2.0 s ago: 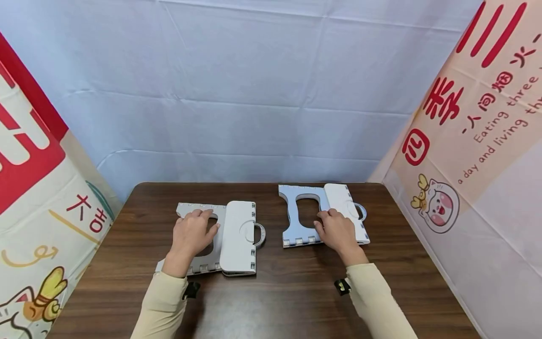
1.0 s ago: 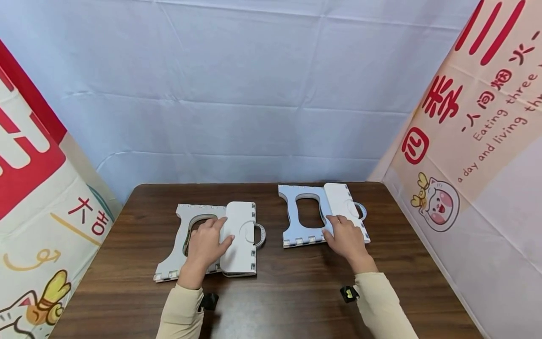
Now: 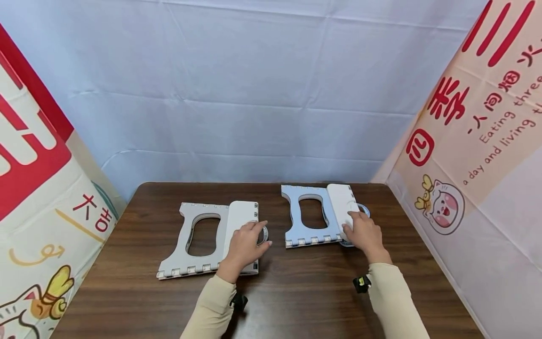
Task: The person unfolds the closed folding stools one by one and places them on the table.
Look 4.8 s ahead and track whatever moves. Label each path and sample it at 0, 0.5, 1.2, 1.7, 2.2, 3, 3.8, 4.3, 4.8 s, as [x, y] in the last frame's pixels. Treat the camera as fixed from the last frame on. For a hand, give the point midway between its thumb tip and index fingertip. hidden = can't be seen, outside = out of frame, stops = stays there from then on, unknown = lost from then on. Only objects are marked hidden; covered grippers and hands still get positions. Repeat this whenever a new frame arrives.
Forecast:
left hand: [275, 231] [289, 232] [299, 235] [300, 233] [302, 232] [301, 236] stops
right hand: [352, 219] [359, 219] [359, 217] [363, 214] [369, 212] [371, 215] [372, 216] [378, 214] [383, 214]

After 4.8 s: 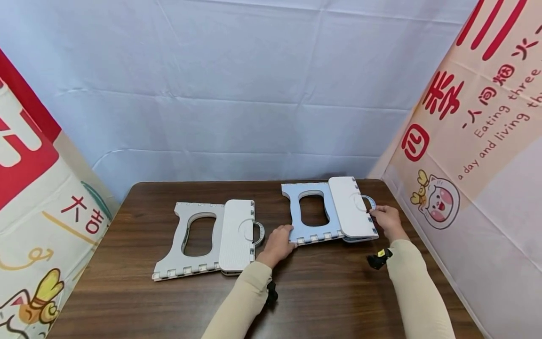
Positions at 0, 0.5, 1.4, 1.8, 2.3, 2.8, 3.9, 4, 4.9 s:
light blue and white folding stool: [331, 208] [333, 205] [335, 202] [335, 201] [336, 198] [336, 197] [333, 196] [332, 196] [327, 195]
left hand: [301, 235] [302, 235] [304, 238] [306, 239] [309, 241] [311, 243] [317, 241] [318, 240] [321, 243]
right hand: [379, 210] [380, 202] [383, 190] [382, 185] [382, 180] [376, 175] [362, 167] [361, 167] [349, 166]

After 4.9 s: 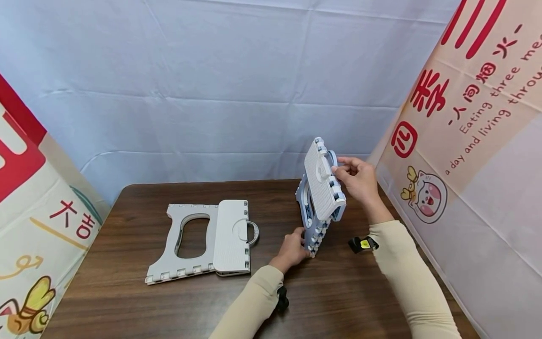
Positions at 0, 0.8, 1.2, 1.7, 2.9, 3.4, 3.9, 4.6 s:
left hand: [314, 241] [315, 240] [318, 230] [323, 225] stops
right hand: [340, 163] [341, 164] [341, 165] [341, 165] [350, 179] [352, 193] [347, 209] [332, 225]

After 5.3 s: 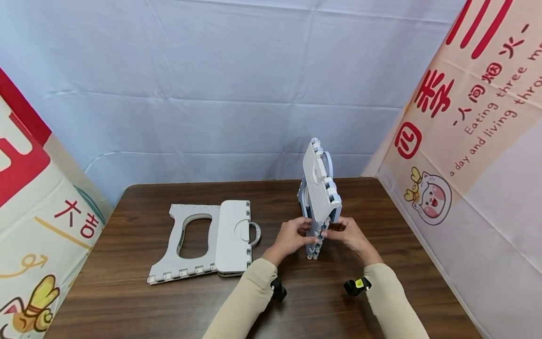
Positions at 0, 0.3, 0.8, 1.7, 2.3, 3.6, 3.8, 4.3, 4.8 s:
right hand: [328, 228] [328, 229] [332, 229] [335, 230] [340, 230] [351, 231] [352, 230] [355, 230] [357, 229]

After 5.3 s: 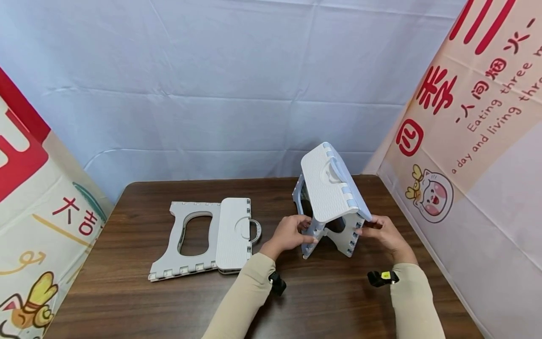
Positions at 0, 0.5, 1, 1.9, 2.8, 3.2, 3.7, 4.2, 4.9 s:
left hand: [321, 231] [320, 231] [320, 231] [319, 231] [319, 230] [313, 226] [310, 212] [317, 201] [334, 206]
right hand: [361, 226] [363, 226] [364, 225] [364, 225] [367, 223] [373, 224] [384, 211] [382, 200] [364, 192]

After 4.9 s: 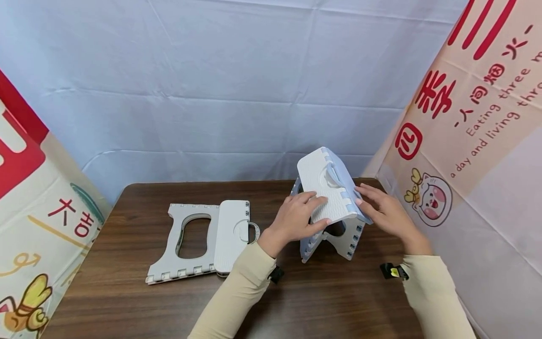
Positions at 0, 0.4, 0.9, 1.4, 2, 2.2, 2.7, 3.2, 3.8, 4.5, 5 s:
right hand: [363, 195] [358, 194] [353, 191] [353, 192] [352, 192] [351, 192] [351, 193] [350, 193] stops

